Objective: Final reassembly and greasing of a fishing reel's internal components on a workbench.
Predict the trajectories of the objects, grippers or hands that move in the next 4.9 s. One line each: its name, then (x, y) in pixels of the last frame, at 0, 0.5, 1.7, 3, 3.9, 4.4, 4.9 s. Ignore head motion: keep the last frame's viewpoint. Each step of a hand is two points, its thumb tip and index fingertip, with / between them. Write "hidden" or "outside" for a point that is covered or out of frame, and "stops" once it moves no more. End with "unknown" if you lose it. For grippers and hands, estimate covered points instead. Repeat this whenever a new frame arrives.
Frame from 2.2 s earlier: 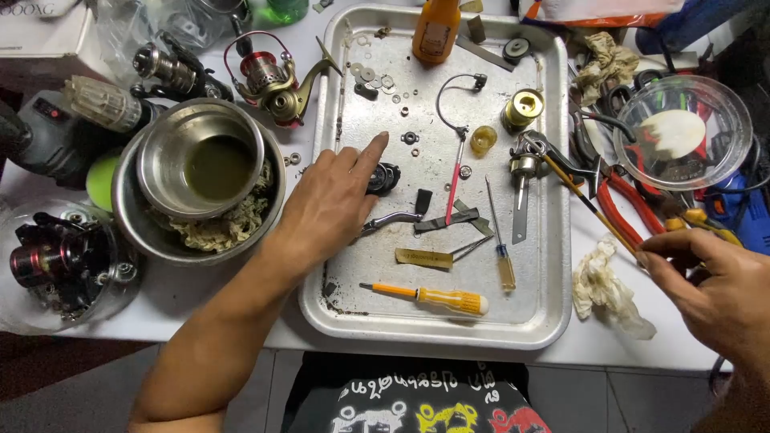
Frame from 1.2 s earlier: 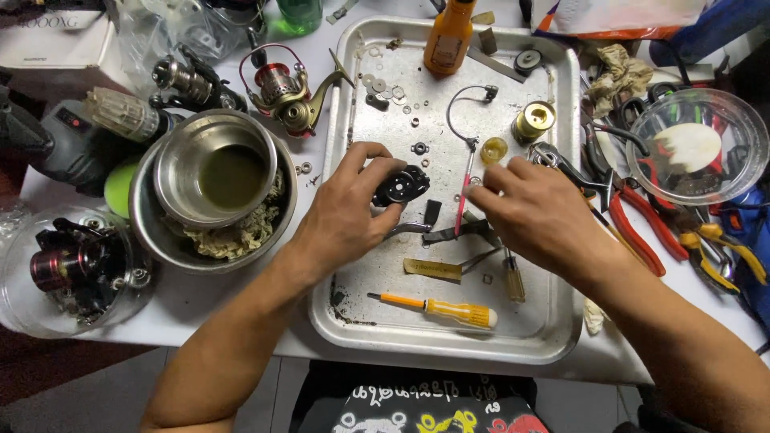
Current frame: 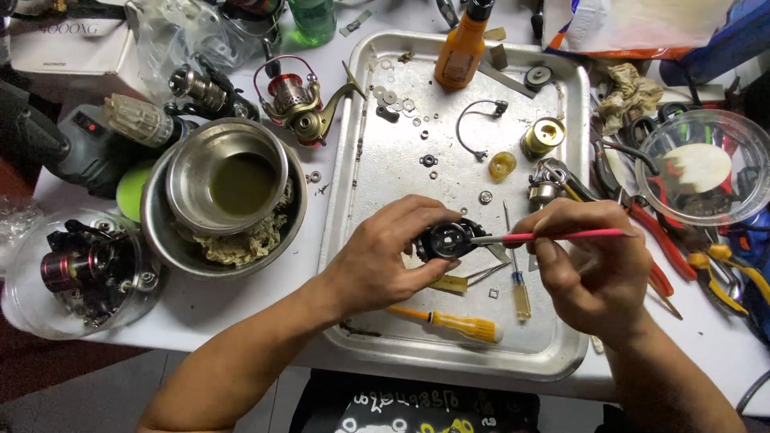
pink-handled grease brush: (547, 236) (530, 246) (552, 170) (543, 237) stops
right hand: (545, 243)/(553, 224) (522, 250)/(523, 241) (535, 169)/(532, 158) (534, 245)/(531, 231) (529, 244)/(522, 234) (533, 240)/(521, 232) (532, 245)/(525, 238)

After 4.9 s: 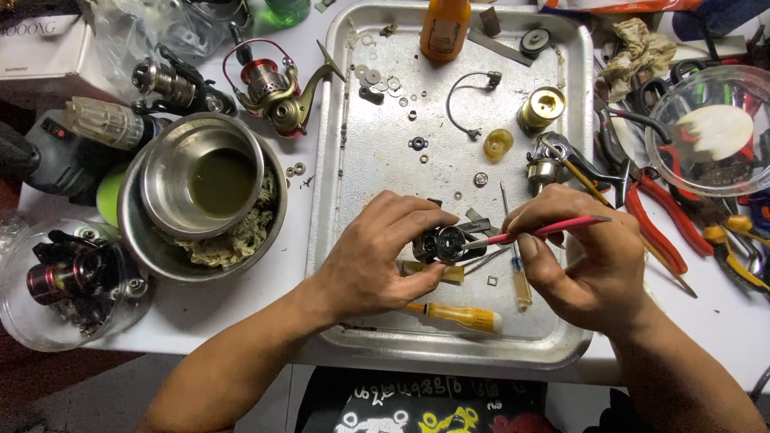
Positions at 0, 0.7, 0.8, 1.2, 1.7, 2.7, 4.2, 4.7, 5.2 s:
black reel rotor: (446, 244) (448, 247) (448, 246) (449, 246) (450, 249) (453, 253) (454, 258) stops
pink-handled grease brush: (533, 232) (525, 229) (523, 233) (523, 236) (526, 242) (533, 242) (528, 240) (531, 240) (521, 260)
left hand: (445, 268)/(453, 219) (445, 270)/(455, 223) (445, 269)/(454, 222) (447, 267)/(455, 223) (450, 275)/(456, 230) (448, 276)/(459, 229) (449, 282)/(463, 236) stops
right hand: (523, 236)/(515, 228) (509, 234)/(509, 224) (507, 236)/(509, 229) (508, 239)/(512, 228) (509, 241)/(510, 234) (520, 245)/(515, 236) (508, 239)/(511, 238) (513, 240)/(513, 236) (500, 254)/(506, 251)

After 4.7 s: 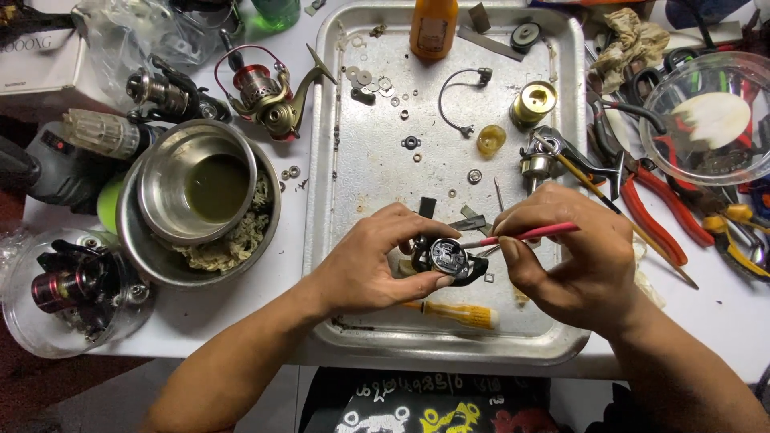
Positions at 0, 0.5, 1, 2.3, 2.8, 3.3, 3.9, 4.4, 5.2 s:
black reel rotor: (448, 257) (447, 257) (449, 260) (448, 256) (379, 183) (369, 180) (403, 204) stops
pink-handled grease brush: (519, 236) (507, 255) (508, 264) (513, 254) (550, 192) (503, 152) (504, 164) (504, 165) (509, 181)
left hand: (444, 283)/(456, 237) (444, 283)/(456, 239) (445, 284)/(457, 240) (439, 279)/(458, 235) (392, 207)/(380, 163) (382, 205)/(367, 159) (412, 228)/(397, 180) stops
right hand: (500, 236)/(501, 232) (489, 251)/(494, 247) (489, 263)/(492, 253) (503, 258)/(499, 248) (547, 198)/(530, 184) (507, 196)/(501, 169) (506, 205)/(520, 198) (501, 199)/(516, 198) (497, 271)/(508, 275)

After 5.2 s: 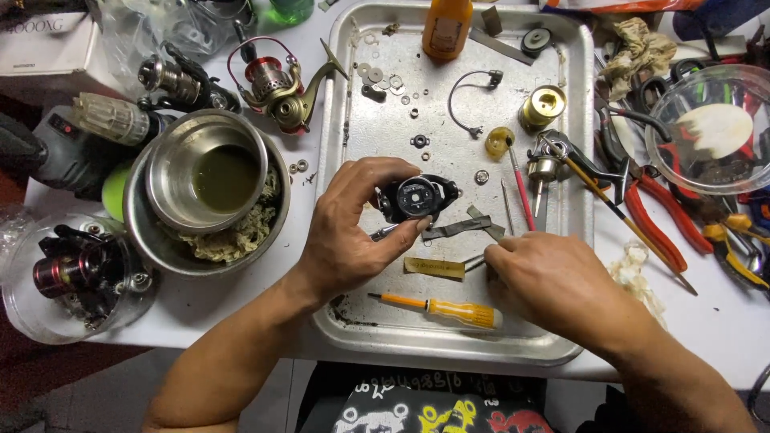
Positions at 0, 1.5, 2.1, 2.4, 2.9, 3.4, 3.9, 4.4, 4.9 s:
black reel rotor: (417, 197) (449, 248) (454, 259) (456, 266) (453, 261) (451, 260) (453, 272) (453, 274) (456, 268)
small square metal washer: hidden (477, 249) (479, 255) (473, 253) (461, 261) (461, 258) hidden hidden hidden
left hand: (422, 219)/(414, 173) (450, 273)/(454, 224) (455, 283)/(462, 235) (453, 291)/(462, 244) (457, 282)/(463, 237) (458, 275)/(464, 235) (454, 289)/(470, 248) stops
right hand: (501, 270)/(512, 275) (485, 253)/(486, 252) (489, 257)/(488, 256) (481, 255)/(481, 254) (465, 262)/(473, 264) (465, 269)/(467, 264) (467, 283)/(484, 246) (466, 277)/(485, 248) (471, 273)/(484, 248)

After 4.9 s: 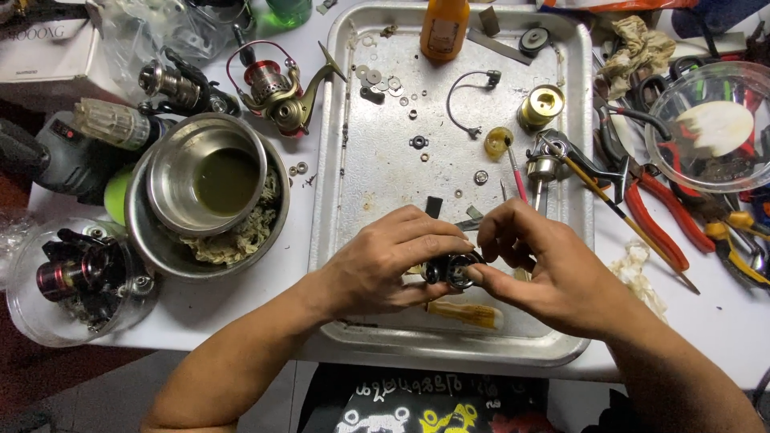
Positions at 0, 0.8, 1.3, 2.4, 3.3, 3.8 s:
black reel rotor: (455, 269) (447, 244) (443, 235) (441, 236) (444, 240) (451, 230)
left hand: (453, 286)/(468, 247) (444, 267)/(453, 218) (440, 256)/(446, 206) (429, 230)/(436, 206) (447, 255)/(445, 206) (456, 269)/(448, 197)
right hand: (470, 274)/(483, 249) (467, 272)/(456, 208) (473, 255)/(461, 211) (456, 258)/(446, 214) (452, 256)/(447, 210) (471, 230)/(459, 197)

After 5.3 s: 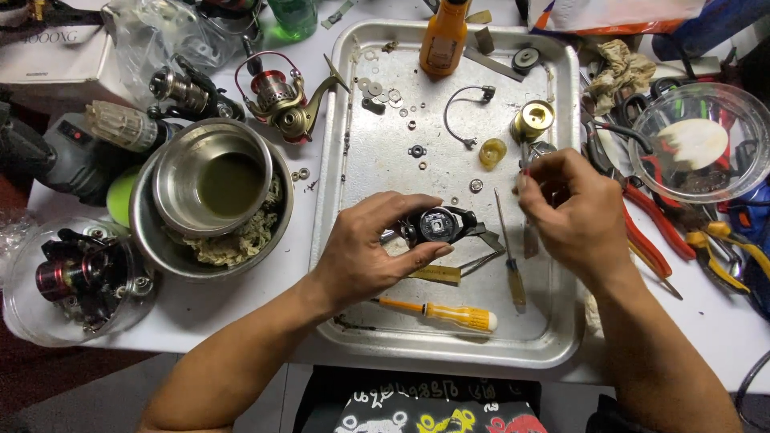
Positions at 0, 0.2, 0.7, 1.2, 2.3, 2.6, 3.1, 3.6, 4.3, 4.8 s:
black reel rotor: (438, 225) (438, 225) (440, 230) (441, 229) (448, 237) stops
pink-handled grease brush: (527, 168) (545, 181) (564, 144) (527, 145) (540, 225) (543, 223) (535, 238) (538, 241) (531, 247) (540, 242)
small square metal washer: (437, 224) (437, 224) (439, 229) (440, 228) (445, 237) stops
left hand: (446, 246)/(443, 199) (446, 252)/(441, 203) (447, 257)/(443, 210) (449, 251)/(446, 205) (452, 264)/(453, 216) stops
right hand: (517, 180)/(526, 174) (538, 166)/(553, 148) (556, 147)/(552, 139) (522, 148)/(518, 138) (518, 230)/(513, 220) (523, 228)/(515, 219) (511, 238)/(504, 225) (513, 243)/(506, 230) (507, 246)/(491, 239) (514, 240)/(504, 231)

